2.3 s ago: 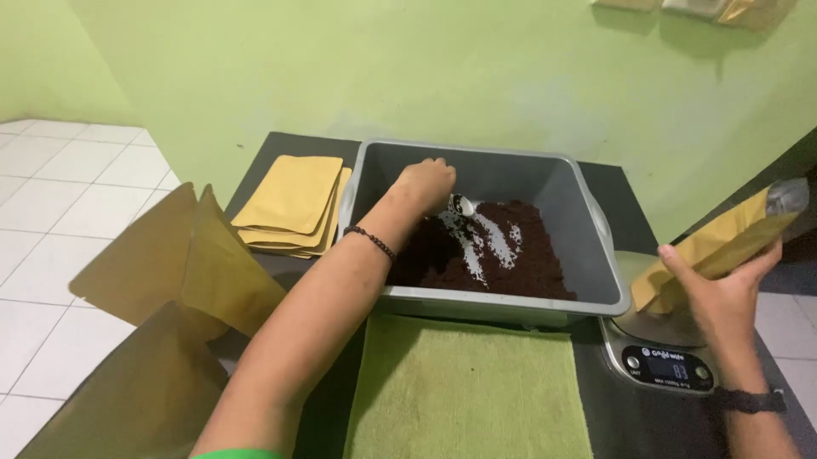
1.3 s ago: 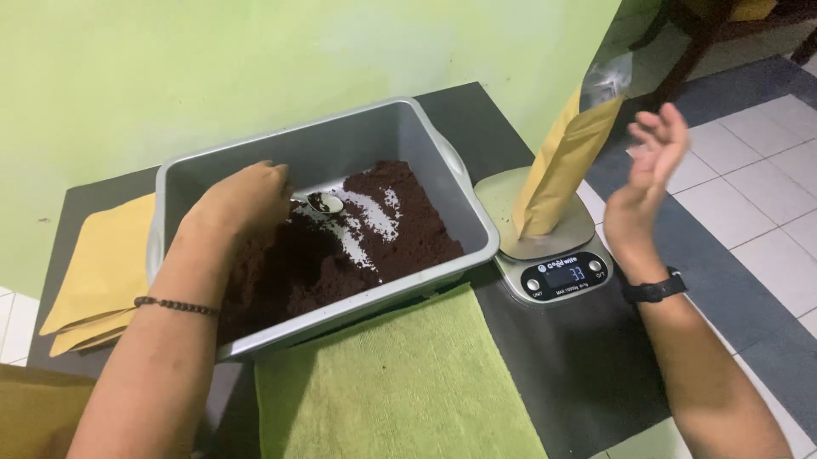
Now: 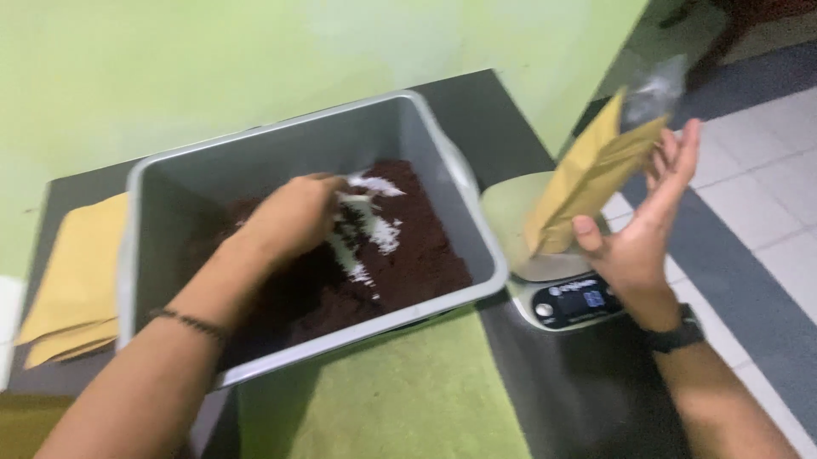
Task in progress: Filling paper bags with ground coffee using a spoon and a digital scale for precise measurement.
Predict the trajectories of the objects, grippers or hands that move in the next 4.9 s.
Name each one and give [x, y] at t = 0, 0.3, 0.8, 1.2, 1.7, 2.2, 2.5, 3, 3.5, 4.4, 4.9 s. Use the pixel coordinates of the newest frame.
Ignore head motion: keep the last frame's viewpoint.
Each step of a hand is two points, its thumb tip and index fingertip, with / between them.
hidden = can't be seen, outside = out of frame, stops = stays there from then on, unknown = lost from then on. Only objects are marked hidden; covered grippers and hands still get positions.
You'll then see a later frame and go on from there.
open kraft paper pouch with foil lining: [597, 168] [596, 167] [467, 53] [343, 156] [336, 186] [340, 171] [350, 147] [349, 121] [356, 118] [341, 171] [345, 154]
white plastic spoon: [351, 199] [384, 248] [289, 204] [245, 177] [193, 143] [227, 105] [237, 201] [288, 202] [356, 249] [206, 127] [194, 109]
left hand: [321, 208]/[346, 191] [349, 240]/[385, 242] [279, 176]/[264, 192] [214, 156]/[213, 163] [124, 101]/[137, 154] [184, 92]/[173, 82] [212, 173]/[204, 167] [272, 203]/[277, 197] [347, 235]/[357, 240] [147, 119]/[155, 132] [140, 90]/[128, 104]
right hand: [580, 220]/[696, 128] [547, 211]/[622, 154] [420, 156]/[475, 36] [339, 217]/[330, 113] [344, 239]/[326, 150] [332, 230]/[334, 132] [337, 207]/[356, 108] [331, 184]/[352, 74] [340, 182]/[359, 73] [346, 230]/[339, 136] [338, 212]/[344, 114]

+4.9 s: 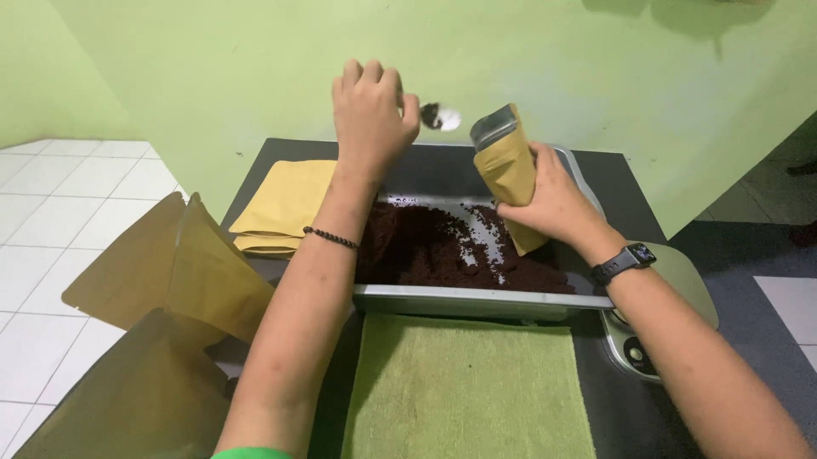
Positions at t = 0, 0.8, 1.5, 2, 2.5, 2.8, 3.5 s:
open kraft paper pouch with foil lining: [507, 173] [507, 167] [495, 183] [503, 168] [554, 130] [697, 83] [707, 234]
white plastic spoon: [428, 115] [431, 202] [436, 125] [471, 109] [451, 98] [455, 107] [452, 132]
left hand: [405, 95]/[392, 101] [422, 186]/[418, 183] [412, 115]/[398, 116] [443, 108]/[451, 107] [421, 104]/[424, 102] [426, 111]/[424, 109] [426, 128]/[423, 128]
right hand: [495, 210]/[520, 145] [492, 210]/[528, 144] [491, 220]/[515, 155] [493, 210]/[528, 143] [510, 158]/[569, 111] [635, 112]/[729, 59] [667, 244]/[788, 215]

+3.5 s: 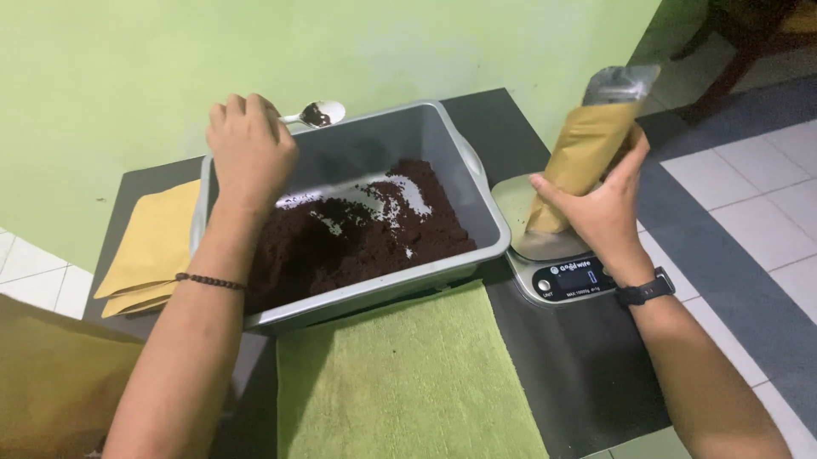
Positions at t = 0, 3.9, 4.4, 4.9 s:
open kraft paper pouch with foil lining: [585, 150] [546, 202] [546, 202] hidden
white plastic spoon: [304, 116] [356, 179] [387, 223] [381, 208]
left hand: [270, 120]/[269, 120] [336, 173]/[330, 159] [370, 215]/[384, 219] [351, 196]/[373, 205]

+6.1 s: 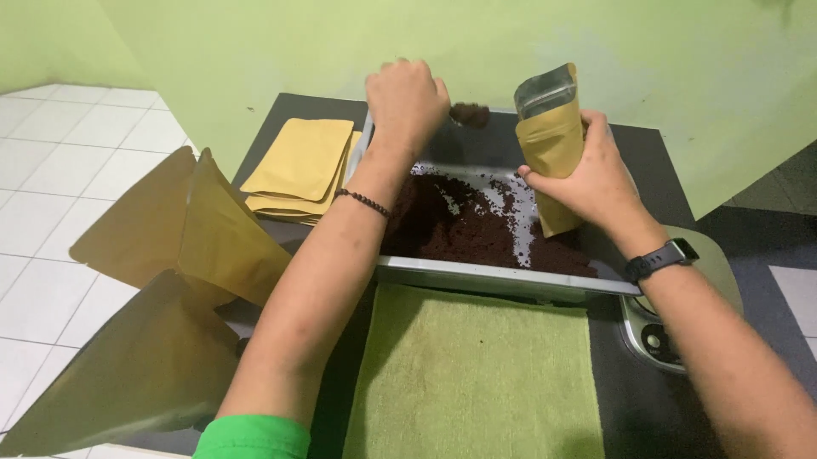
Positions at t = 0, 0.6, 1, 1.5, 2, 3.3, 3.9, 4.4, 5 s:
open kraft paper pouch with foil lining: [551, 143] [538, 151] [599, 107] outside [793, 225] [782, 214] [774, 232] [571, 105] [505, 171]
white plastic spoon: [456, 112] [530, 102] [484, 43] [485, 118] [476, 127] [481, 158] [527, 218] [450, 148] [424, 128]
left hand: [430, 81]/[420, 103] [509, 97]/[521, 69] [445, 52]/[451, 50] [456, 101]/[455, 102] [455, 107]/[446, 111] [451, 155]/[458, 142] [502, 202]/[520, 217] [443, 121]/[437, 123] [410, 80]/[398, 105]
right hand: [521, 174]/[570, 122] [511, 183]/[555, 123] [548, 126]/[612, 87] [764, 169]/outside [720, 240]/outside [703, 241]/outside [729, 235]/[808, 232] [541, 169]/[585, 95] [513, 209]/[518, 147]

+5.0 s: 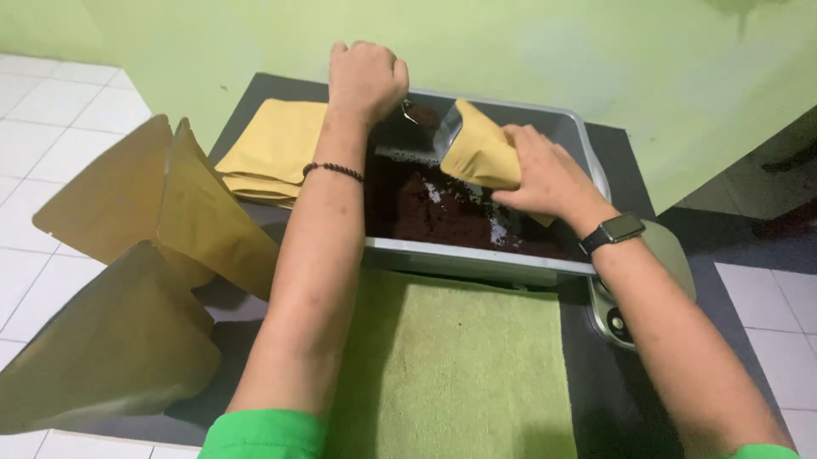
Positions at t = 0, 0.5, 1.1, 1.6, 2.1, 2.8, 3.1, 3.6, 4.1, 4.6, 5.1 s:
open kraft paper pouch with foil lining: [488, 156] [506, 141] outside [730, 221] [732, 216] [734, 217] [728, 216] [713, 226] [717, 119] [496, 122] [499, 123]
white plastic spoon: [408, 110] [478, 80] [463, 96] [465, 115] [461, 129] [471, 133] [472, 148] [517, 215] [483, 155] [414, 100] [480, 70]
left hand: [396, 60]/[383, 85] [467, 60]/[473, 55] [437, 71]/[438, 61] [444, 91]/[442, 83] [449, 117]/[433, 115] [452, 124]/[439, 125] [444, 146]/[447, 132] [512, 201]/[504, 210] [474, 122]/[461, 135] [391, 55]/[379, 86] [469, 70]/[469, 55]
right hand: [494, 194]/[500, 133] [496, 178]/[512, 118] [719, 123]/[778, 117] [669, 232]/[757, 210] [788, 255]/[808, 221] [765, 249]/[785, 219] [663, 239]/[775, 219] [660, 234]/[758, 227] [651, 153]/[695, 129] [496, 169]/[514, 102] [492, 171]/[511, 105]

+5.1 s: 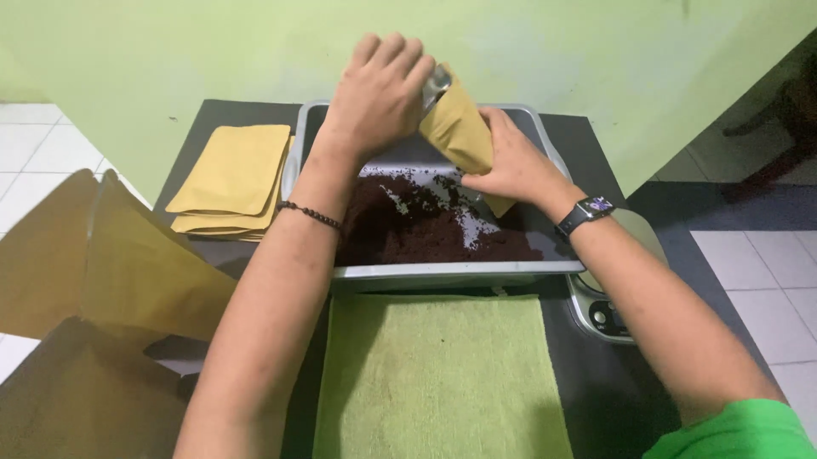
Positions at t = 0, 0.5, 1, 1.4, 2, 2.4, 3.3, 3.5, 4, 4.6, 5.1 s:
open kraft paper pouch with foil lining: [461, 134] [478, 113] [480, 113] [486, 111] [464, 131] [476, 127] [719, 105] [710, 170] [681, 188] [669, 199] [669, 199]
white plastic spoon: [433, 87] [391, 79] [439, 201] [404, 149] [423, 71] [460, 61] [460, 86] [460, 90] [448, 153] [433, 166] [428, 154]
left hand: [423, 88]/[420, 73] [361, 74]/[356, 86] [420, 188]/[433, 186] [393, 134]/[387, 141] [396, 54]/[391, 58] [427, 69]/[436, 48] [411, 174]/[409, 185] [415, 149]/[441, 131] [413, 167]/[414, 175] [415, 181]/[411, 173] [403, 162]/[398, 167]
right hand: [459, 184]/[470, 116] [469, 159]/[497, 96] [472, 163]/[505, 94] [472, 163]/[504, 95] [464, 172]/[482, 111] [465, 171]/[489, 107] [650, 141]/[682, 148] [662, 188]/[743, 175] [630, 204]/[719, 187] [751, 217]/[758, 193] [780, 225]/[774, 200]

